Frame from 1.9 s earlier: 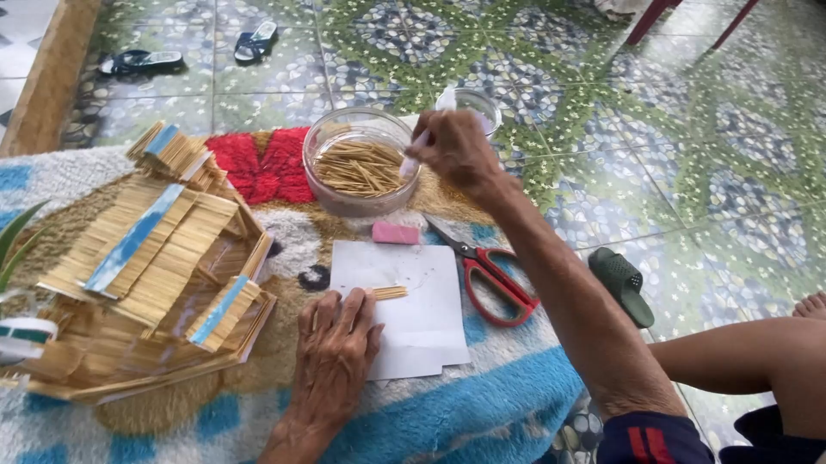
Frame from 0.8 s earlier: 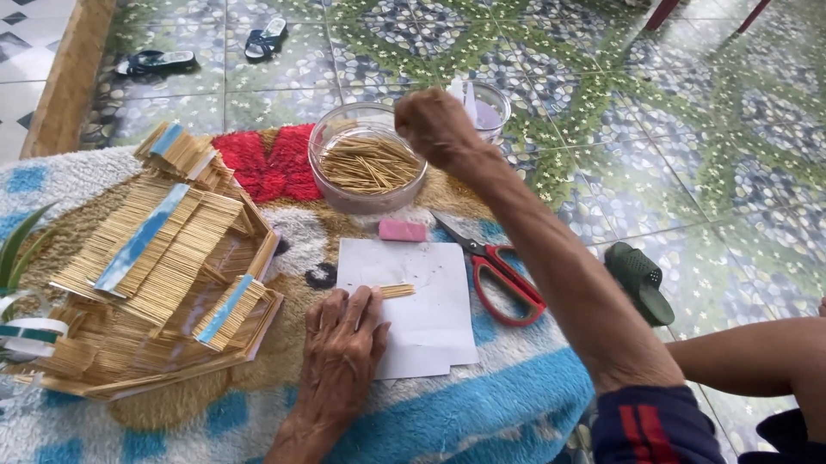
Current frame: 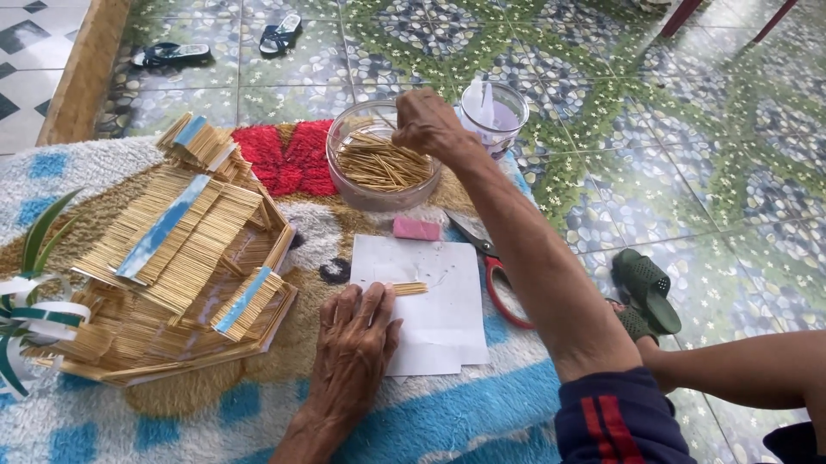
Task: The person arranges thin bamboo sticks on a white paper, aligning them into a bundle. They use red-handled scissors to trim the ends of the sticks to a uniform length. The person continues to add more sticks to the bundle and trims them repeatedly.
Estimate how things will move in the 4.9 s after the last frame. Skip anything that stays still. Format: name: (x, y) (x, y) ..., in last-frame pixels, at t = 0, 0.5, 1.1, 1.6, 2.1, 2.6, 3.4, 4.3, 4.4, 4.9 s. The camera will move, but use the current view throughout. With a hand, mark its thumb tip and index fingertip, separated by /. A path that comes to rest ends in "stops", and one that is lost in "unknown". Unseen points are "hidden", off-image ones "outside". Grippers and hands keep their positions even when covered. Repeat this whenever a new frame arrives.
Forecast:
thin bamboo stick: (385, 121) (386, 130) (406, 263) (395, 279) hidden hidden hidden hidden hidden hidden
right hand: (411, 136)/(409, 138) (407, 134)/(400, 141) (437, 259)/(440, 263) (428, 272)/(429, 271) (421, 278)/(424, 278) (427, 275)/(427, 276) stops

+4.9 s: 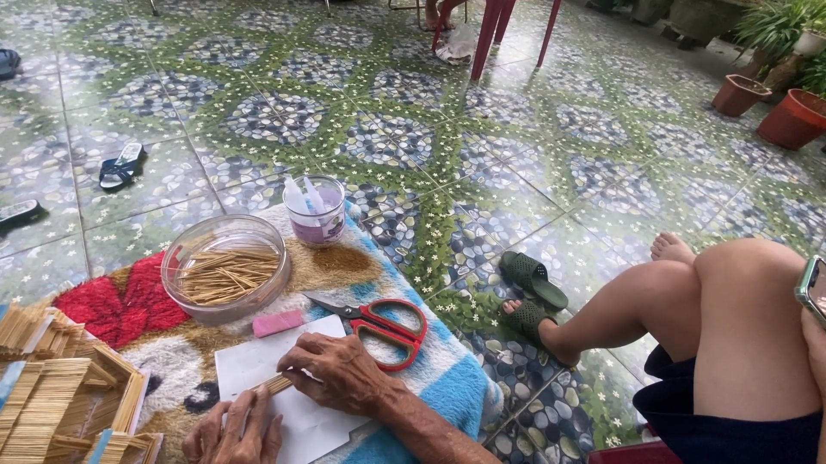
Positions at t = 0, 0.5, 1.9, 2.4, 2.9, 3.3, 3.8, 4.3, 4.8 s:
right hand: (283, 367)/(284, 370) (296, 356)/(291, 357) (291, 390)/(264, 383) (291, 390)/(267, 385) (309, 365)/(289, 365) (303, 376)/(275, 379) (299, 381)/(272, 382) (305, 369)/(280, 370) (269, 329)/(270, 330)

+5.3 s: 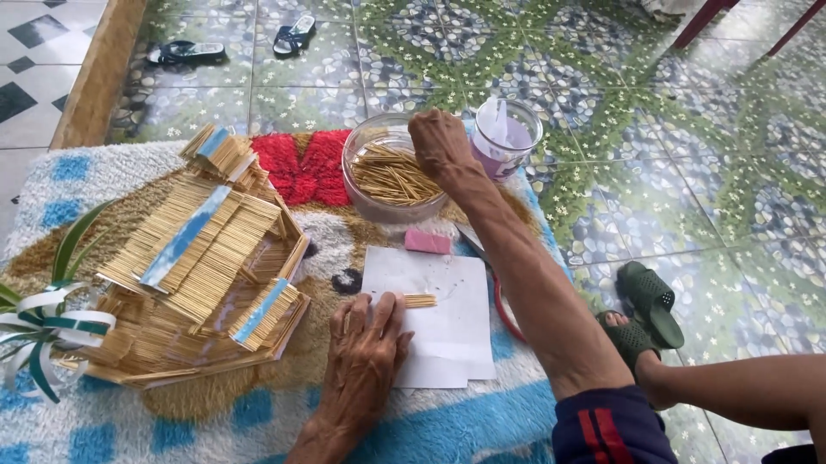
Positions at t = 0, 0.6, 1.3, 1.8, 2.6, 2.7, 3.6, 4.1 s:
right hand: (426, 127)/(424, 147) (427, 129)/(419, 143) (427, 124)/(424, 140) (415, 145)/(415, 146) (415, 134)/(411, 144) (419, 141)/(413, 147) (422, 155)/(424, 158) (428, 269)/(435, 262)

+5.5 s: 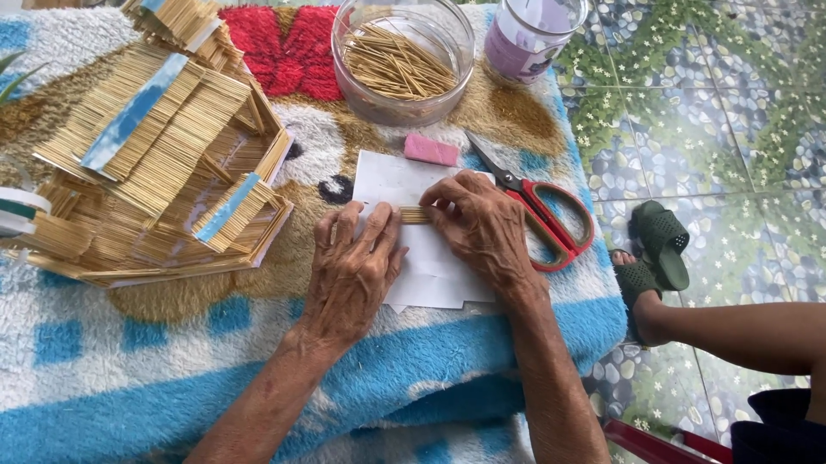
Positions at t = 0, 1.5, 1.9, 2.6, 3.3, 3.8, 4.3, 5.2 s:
left hand: (404, 246)/(396, 214) (406, 244)/(402, 212) (409, 237)/(401, 209) (401, 239)/(397, 201) (403, 235)/(397, 202) (404, 233)/(396, 202) (402, 233)/(395, 197) (407, 233)/(402, 198)
right hand: (427, 209)/(424, 203) (430, 213)/(426, 208) (445, 56)/(446, 62) (434, 16)/(431, 33) (436, 39)/(432, 40) (432, 82)/(429, 80) (434, 198)/(432, 194) (447, 197)/(440, 193)

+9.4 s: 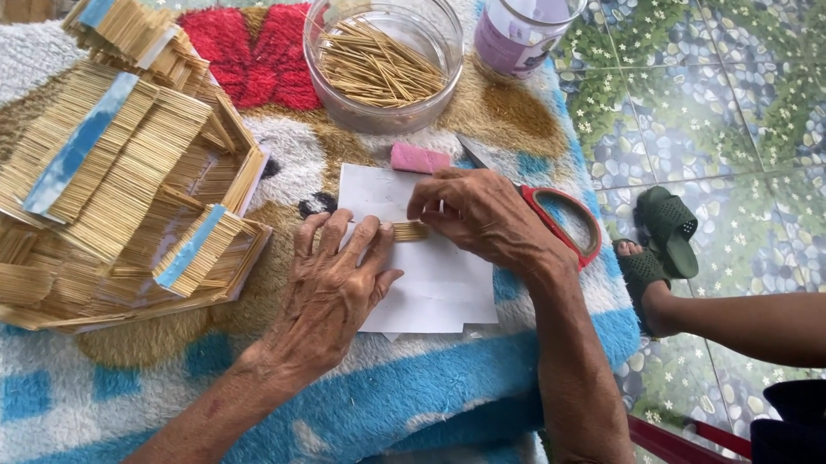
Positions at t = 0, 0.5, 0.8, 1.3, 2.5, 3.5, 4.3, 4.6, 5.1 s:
thin bamboo stick: hidden hidden hidden hidden hidden hidden (422, 180) (422, 197) (412, 203)
left hand: (397, 269)/(386, 228) (401, 268)/(392, 225) (403, 268)/(397, 229) (400, 264)/(387, 228) (400, 266)/(386, 238) (400, 257)/(388, 228) (394, 255)/(386, 224) (396, 259)/(387, 227) (389, 251)/(382, 224)
right hand: (426, 214)/(417, 221) (431, 219)/(431, 220) (433, 227)/(434, 219) (432, 225)/(430, 221) (404, 26)/(390, 39) (390, 1)/(390, 5) (438, 191)/(433, 183) (436, 208)/(431, 194) (432, 214)/(426, 205)

